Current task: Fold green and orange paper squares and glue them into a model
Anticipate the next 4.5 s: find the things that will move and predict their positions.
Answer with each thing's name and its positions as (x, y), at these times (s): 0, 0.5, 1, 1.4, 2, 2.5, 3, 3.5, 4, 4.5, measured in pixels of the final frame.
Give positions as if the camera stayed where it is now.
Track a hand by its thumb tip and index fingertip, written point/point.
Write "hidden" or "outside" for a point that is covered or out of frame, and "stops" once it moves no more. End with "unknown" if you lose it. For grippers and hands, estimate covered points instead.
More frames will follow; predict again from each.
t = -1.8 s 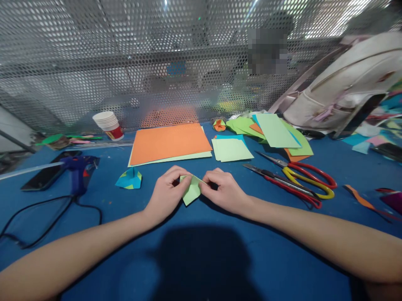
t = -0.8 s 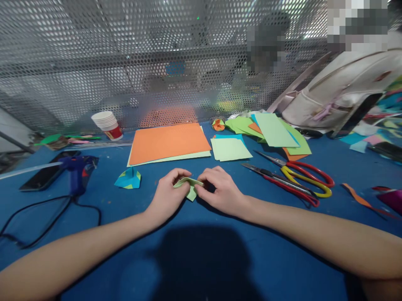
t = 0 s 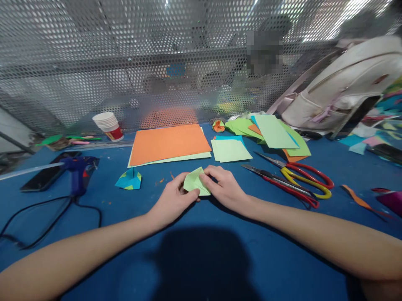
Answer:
light green folded paper piece: (196, 182) (200, 186) (200, 193) (197, 193) (197, 187) (193, 187) (192, 188) (192, 186) (157, 176) (150, 178)
left hand: (199, 189)/(201, 180) (195, 180)/(205, 177) (196, 181)/(200, 182) (194, 179)/(197, 184) (194, 182)/(194, 186) (188, 187)/(193, 179) (192, 184)/(194, 185) (189, 183)/(193, 182) (152, 179)/(165, 170) (134, 162)/(145, 158)
right hand: (201, 174)/(204, 184) (202, 173)/(201, 181) (198, 179)/(199, 187) (198, 179)/(198, 185) (198, 183)/(202, 189) (199, 181)/(198, 188) (199, 182)/(202, 189) (200, 179)/(200, 184) (198, 172)/(198, 181) (198, 173)/(198, 183)

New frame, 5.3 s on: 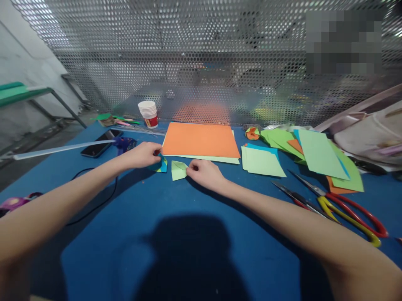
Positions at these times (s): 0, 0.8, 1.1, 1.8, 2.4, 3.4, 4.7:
blue and green origami model: (160, 165) (155, 157) stops
stack of small colored paper squares: (263, 161) (263, 161) (263, 161) (263, 161) (261, 159) (265, 166) (267, 168)
small orange paper square: hidden hidden hidden hidden hidden (249, 154) (262, 157)
left hand: (159, 157)/(161, 159) (186, 140)/(188, 142) unknown
right hand: (189, 170)/(191, 175) (227, 191)/(228, 193) (275, 179)/(263, 169) (275, 154)/(267, 148) (274, 149)/(270, 150) (276, 163)/(276, 162) (274, 154)/(276, 160)

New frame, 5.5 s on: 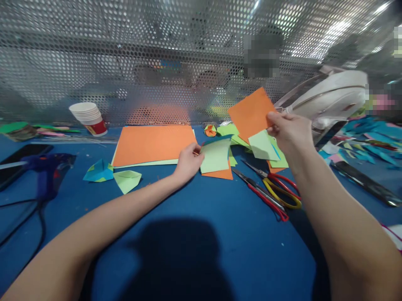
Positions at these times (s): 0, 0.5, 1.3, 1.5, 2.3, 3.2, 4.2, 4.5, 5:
stack of small colored paper squares: (216, 156) (221, 162) (220, 165) (220, 165) (214, 159) stops
small orange paper square: (252, 115) (245, 121) (242, 130) (242, 131) (224, 145) (184, 195) (186, 197) (189, 187) (191, 190)
right hand: (266, 116)/(269, 119) (258, 120)/(262, 124) (257, 128)/(258, 133) (257, 128)/(259, 134) (236, 140)/(239, 147) (224, 187)/(220, 179) (197, 194)/(196, 188) (198, 183)/(204, 182) (203, 186)/(204, 188)

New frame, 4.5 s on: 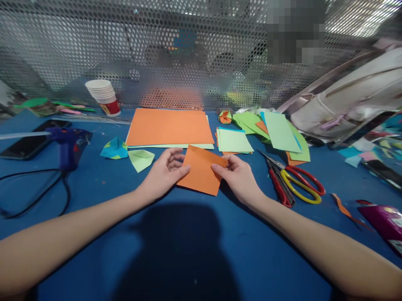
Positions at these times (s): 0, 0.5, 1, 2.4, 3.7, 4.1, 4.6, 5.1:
small orange paper square: (202, 170) (203, 174) (205, 178) (200, 185) stops
left hand: (189, 166)/(184, 153) (185, 172)/(189, 162) (184, 173)/(193, 166) (178, 168)/(186, 162) stops
right hand: (212, 166)/(217, 166) (216, 170)/(217, 172) (214, 168)/(213, 165) (211, 188)/(199, 187) (211, 190)/(202, 189) (212, 195)/(202, 191) stops

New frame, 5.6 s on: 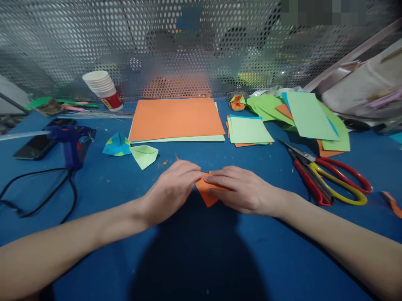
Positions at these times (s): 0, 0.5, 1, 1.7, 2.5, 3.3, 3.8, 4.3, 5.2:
left hand: (197, 178)/(206, 178) (200, 190)/(212, 188) (207, 196)/(209, 192) (208, 199)/(209, 202) (212, 215)/(207, 214) (213, 221)/(210, 212) (214, 221)/(211, 212) (218, 229)/(211, 215) (217, 228)/(213, 212)
right hand: (220, 195)/(209, 192) (219, 196)/(207, 192) (219, 196)/(211, 193) (219, 195)/(209, 192) (227, 188)/(213, 182) (208, 185)/(192, 178) (233, 179)/(220, 176) (217, 209)/(201, 184) (215, 221)/(202, 179)

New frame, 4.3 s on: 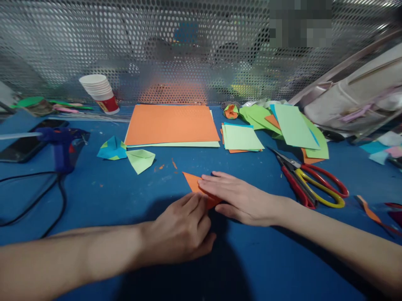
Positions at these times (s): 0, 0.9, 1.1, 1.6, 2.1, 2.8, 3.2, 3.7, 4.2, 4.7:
small orange paper square: (202, 188) (203, 190) (207, 189) (204, 186) (207, 190) (208, 189) (208, 191) (211, 194) (212, 191) (216, 180)
left hand: (214, 233)/(207, 220) (213, 233)/(209, 217) (213, 231)/(210, 213) (213, 218)/(211, 212) (208, 200)/(213, 199) (204, 199)/(208, 191) (205, 198)/(195, 184) (203, 199)/(195, 187) (204, 209)/(206, 186) (201, 170)/(200, 180)
right hand: (213, 213)/(198, 189) (211, 226)/(198, 183) (225, 223)/(214, 182) (217, 256)/(207, 194) (218, 252)/(207, 194) (210, 246)/(208, 189) (213, 241)/(218, 191) (227, 231)/(238, 191) (231, 196)/(222, 184) (248, 181)/(241, 161)

